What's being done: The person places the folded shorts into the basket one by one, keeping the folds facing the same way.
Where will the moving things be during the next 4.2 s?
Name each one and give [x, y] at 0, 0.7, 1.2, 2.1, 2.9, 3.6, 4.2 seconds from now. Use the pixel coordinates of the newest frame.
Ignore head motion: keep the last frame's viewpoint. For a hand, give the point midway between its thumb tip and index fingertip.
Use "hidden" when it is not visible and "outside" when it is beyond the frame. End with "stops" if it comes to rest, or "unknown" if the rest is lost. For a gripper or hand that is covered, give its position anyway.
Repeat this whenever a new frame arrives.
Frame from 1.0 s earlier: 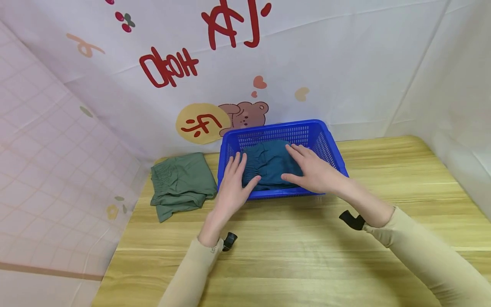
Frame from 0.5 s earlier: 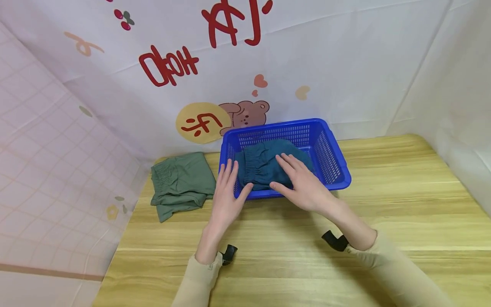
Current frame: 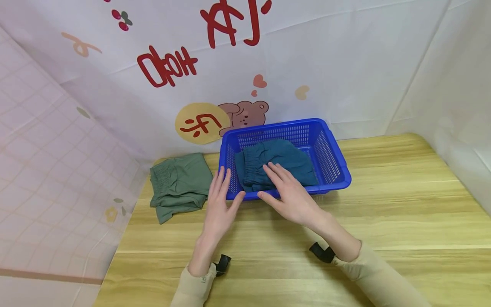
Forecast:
folded green shorts: [181, 186] [181, 186] [181, 186] [181, 186] [181, 186] [184, 184] [182, 202]
left hand: [237, 181] [217, 189] [201, 195] [171, 197] [161, 194] [168, 196] [161, 208]
right hand: [262, 180] [243, 190] [225, 198] [195, 214] [193, 205] [200, 204] [203, 209]

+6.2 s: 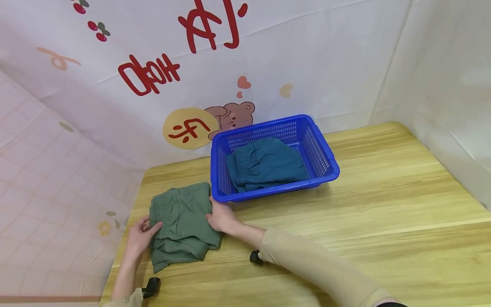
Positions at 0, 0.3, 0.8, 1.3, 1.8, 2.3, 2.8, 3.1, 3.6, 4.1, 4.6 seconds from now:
folded green shorts: [183, 224] [186, 229] [195, 240] [206, 247] [223, 249] [246, 246] [270, 241] [279, 239] [285, 238] [285, 236] [289, 241]
left hand: [157, 219] [158, 224] [166, 233] [177, 239] [193, 239] [215, 233] [238, 229] [248, 227] [256, 225] [255, 227] [261, 234]
right hand: [208, 206] [210, 209] [216, 219] [227, 224] [244, 225] [269, 221] [291, 219] [300, 218] [305, 215] [304, 215] [302, 218]

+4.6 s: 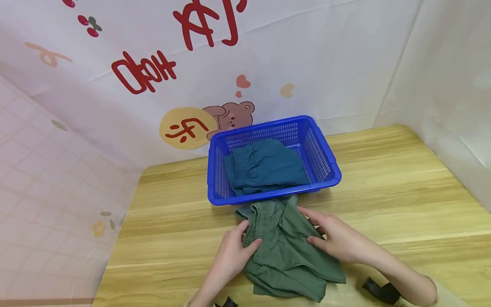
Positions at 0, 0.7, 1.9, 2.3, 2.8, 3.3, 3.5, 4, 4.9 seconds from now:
folded green shorts: [287, 248] [289, 246] [281, 213] [272, 186] [265, 158] [258, 135] [258, 137] [262, 152] [265, 159]
left hand: [258, 239] [255, 245] [239, 214] [230, 188] [224, 159] [222, 137] [221, 135] [228, 143] [236, 151]
right hand: [301, 224] [307, 226] [319, 194] [308, 166] [297, 136] [289, 114] [285, 114] [282, 129] [284, 144]

